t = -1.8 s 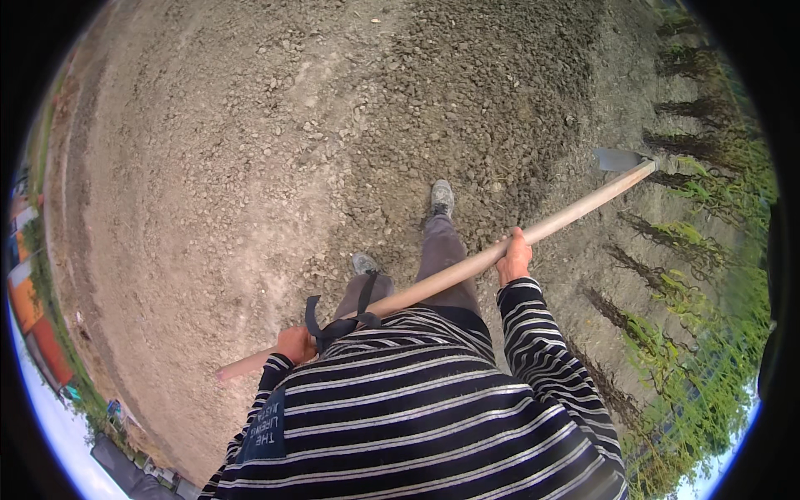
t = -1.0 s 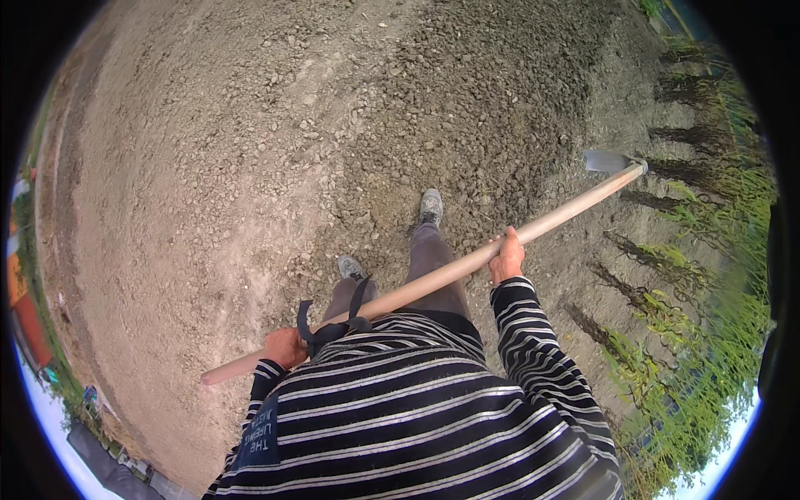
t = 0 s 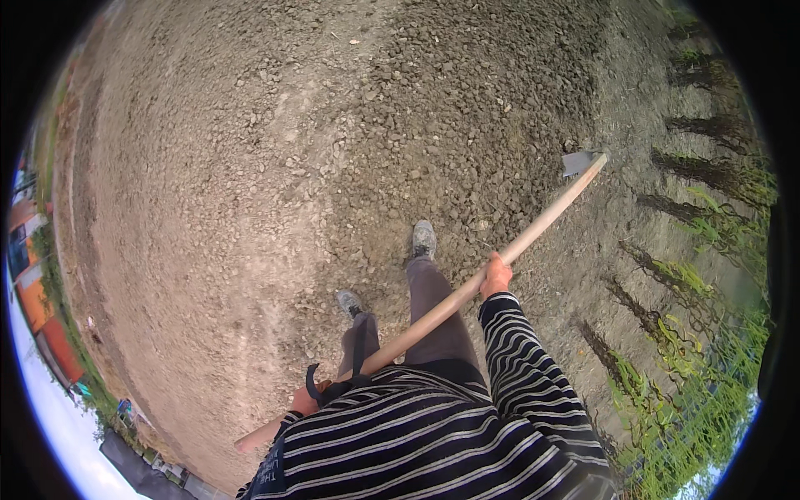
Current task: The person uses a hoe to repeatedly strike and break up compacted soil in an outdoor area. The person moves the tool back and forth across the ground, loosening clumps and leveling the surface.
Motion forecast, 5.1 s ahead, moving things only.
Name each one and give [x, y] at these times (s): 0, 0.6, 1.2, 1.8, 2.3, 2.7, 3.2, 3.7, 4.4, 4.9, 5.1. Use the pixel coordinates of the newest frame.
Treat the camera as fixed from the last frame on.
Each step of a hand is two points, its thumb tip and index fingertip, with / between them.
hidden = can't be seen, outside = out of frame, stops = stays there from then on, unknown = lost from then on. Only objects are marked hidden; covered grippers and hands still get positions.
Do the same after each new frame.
hoe with long wooden handle and metal blade: [458, 299] [463, 309] [449, 324] [437, 337] [388, 344] [450, 327] [431, 326] [395, 344] [376, 354] [398, 355] [396, 357]
left hand: [332, 394]/[329, 388] [330, 394]/[328, 385] [305, 400]/[301, 391] [299, 405]/[293, 395] [278, 426]/[269, 418] [320, 377]/[318, 368] [300, 407]/[296, 395] [281, 425]/[278, 414] [293, 440]/[289, 432] [306, 432]/[300, 423] [304, 428]/[299, 418]
right hand: [494, 250]/[496, 256] [503, 261]/[504, 266] [469, 296]/[494, 300] [464, 308]/[467, 311] [410, 312]/[412, 316] [513, 285]/[508, 286] [474, 281]/[470, 285] [443, 291]/[440, 295] [387, 325]/[417, 321] [431, 306]/[429, 313] [456, 285]/[457, 290]

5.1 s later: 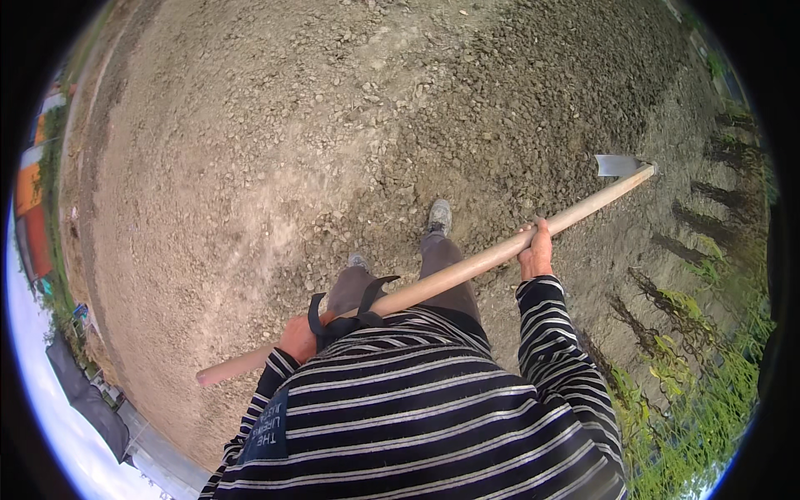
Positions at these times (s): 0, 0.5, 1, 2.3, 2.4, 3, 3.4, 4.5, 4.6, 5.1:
hoe with long wooden handle and metal blade: [468, 269] [382, 305] [339, 324] [349, 307] [325, 319] [301, 327] [334, 300] [295, 331] [296, 329] [301, 335]
left hand: [320, 341]/[318, 327] [272, 374]/[269, 367] [249, 401]/[246, 392] [269, 394]/[265, 389] [255, 403]/[252, 397] [246, 412]/[243, 406] [279, 404]/[277, 399] [253, 399]/[251, 390] [258, 395]/[255, 384] [254, 420]/[247, 415]
right hand: [533, 219]/[531, 225] [429, 259]/[430, 265] [385, 272]/[386, 277] [403, 235]/[406, 240] [374, 250]/[377, 255] [315, 297]/[316, 301] [336, 272]/[342, 276] [312, 293]/[317, 296] [314, 287]/[322, 287] [308, 309]/[313, 311]

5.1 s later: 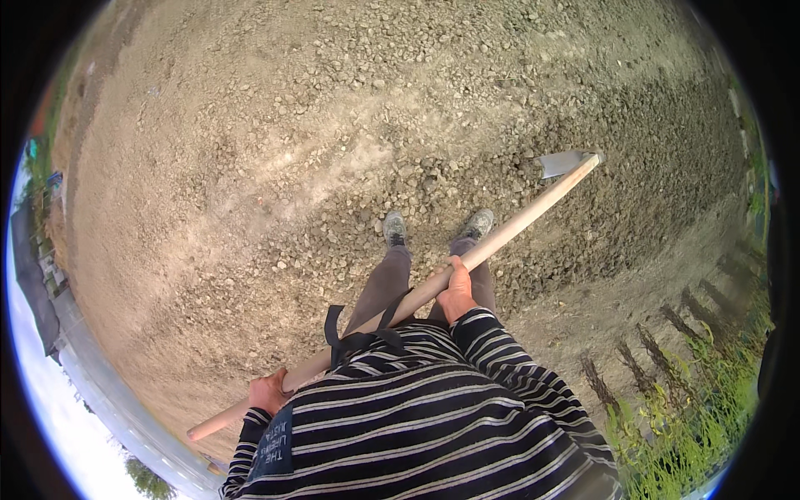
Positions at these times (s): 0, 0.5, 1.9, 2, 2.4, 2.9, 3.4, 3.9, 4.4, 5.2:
hoe with long wooden handle and metal blade: [432, 286] [439, 279] [462, 268] [450, 273] [443, 295] [428, 296] [481, 279] [448, 282] [416, 298] [398, 304]
left hand: [298, 389]/[286, 379] [298, 365]/[296, 356] [321, 367]/[314, 356] [316, 378]/[307, 371] [301, 400]/[296, 396] [295, 408]/[285, 401] [319, 362]/[313, 353] [309, 382]/[300, 373] [302, 412]/[300, 410] [295, 413]/[297, 410]
right hand: [449, 256]/[449, 261] [433, 267]/[459, 272] [485, 231]/[486, 235] [467, 239]/[470, 242] [446, 270]/[448, 274] [433, 273]/[437, 276] [498, 251]/[497, 255] [462, 253]/[464, 258] [421, 274]/[448, 273] [415, 272]/[430, 272]

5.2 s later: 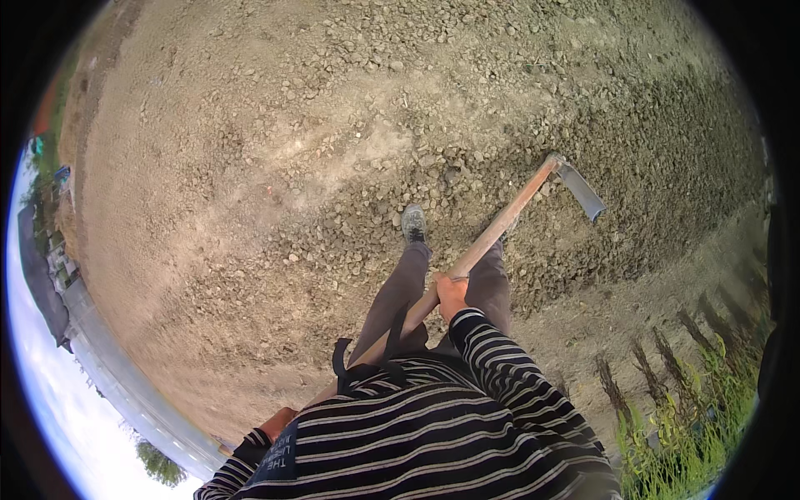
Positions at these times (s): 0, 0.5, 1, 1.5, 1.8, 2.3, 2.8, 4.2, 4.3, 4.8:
hoe with long wooden handle and metal blade: [419, 312] [490, 290] [472, 302] [422, 318] [451, 310] [437, 310] [501, 277] [434, 294] [410, 298] [495, 300]
left hand: [307, 424]/[310, 419] [339, 375]/[330, 363] [330, 406]/[320, 398] [296, 411]/[291, 403] [312, 388]/[307, 380] [310, 416]/[304, 407] [381, 379]/[372, 372] [292, 382]/[288, 370] [279, 385]/[274, 376] [335, 327]/[332, 313]
right hand: [437, 278]/[453, 278] [543, 240]/[543, 242] [501, 258]/[501, 261] [473, 253]/[473, 259] [504, 254]/[501, 261] [471, 254]/[475, 257] [554, 201]/[552, 207] [473, 247]/[472, 251] [452, 249]/[450, 254] [563, 268]/[561, 274]

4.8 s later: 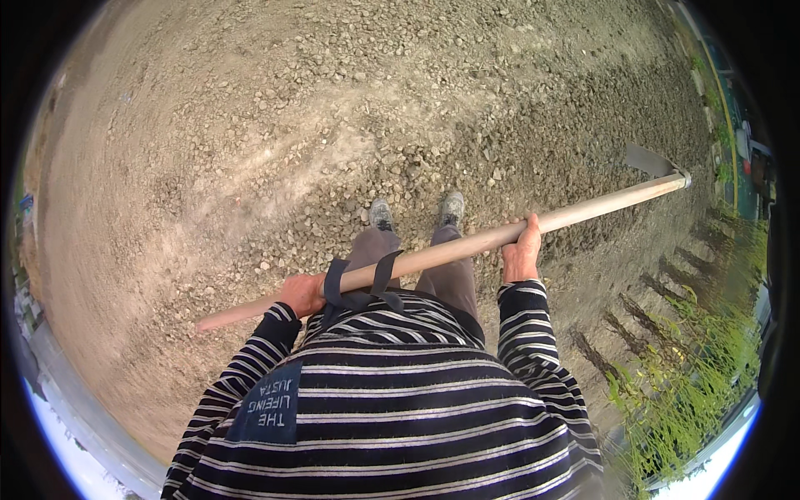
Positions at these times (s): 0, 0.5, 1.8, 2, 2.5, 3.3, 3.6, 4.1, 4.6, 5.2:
hoe with long wooden handle and metal blade: [475, 244] [434, 276] [532, 248] [510, 247] [492, 265] [515, 263] [543, 278] [491, 291] [533, 295] [546, 297]
left hand: [327, 298]/[323, 285] [304, 363]/[299, 354] [343, 280]/[341, 273] [326, 281]/[324, 276] [309, 284]/[310, 274] [368, 328]/[362, 309] [384, 314]/[379, 302] [311, 384]/[303, 378] [365, 341]/[364, 331] [399, 308]/[396, 291]
right hand: [526, 211]/[526, 217] [465, 232]/[466, 237] [562, 231]/[558, 233] [539, 229]/[535, 231] [529, 248]/[526, 251] [526, 239]/[520, 244] [568, 262]/[562, 264] [521, 266]/[519, 269] [570, 275]/[566, 277] [579, 286]/[576, 287]

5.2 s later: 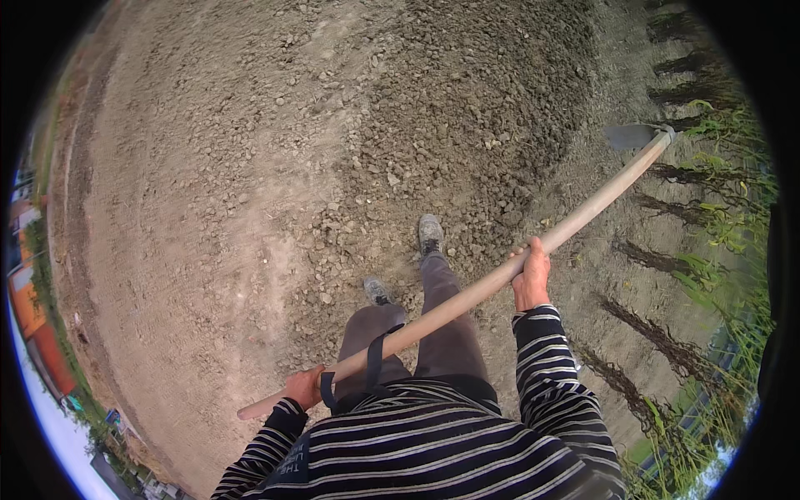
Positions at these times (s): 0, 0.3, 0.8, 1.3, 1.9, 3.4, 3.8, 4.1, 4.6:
hoe with long wooden handle and metal blade: [485, 287] [459, 302] [481, 315] [440, 331] [468, 311] [436, 324] [420, 355] [471, 318] [423, 340]
left hand: [331, 389]/[323, 376] [312, 416]/[308, 405] [327, 406]/[324, 393] [298, 459]/[296, 454] [326, 431]/[315, 422] [309, 452]/[307, 442] outside/[287, 496] [316, 455]/[314, 441] [322, 454]/[316, 450]
right hand: [529, 237]/[531, 239] [484, 270]/[504, 270] [528, 271]/[523, 275] [458, 287]/[461, 292] [512, 251]/[508, 256] [459, 274]/[460, 278] [426, 320]/[429, 323] [491, 278]/[496, 278] [432, 307]/[436, 310]

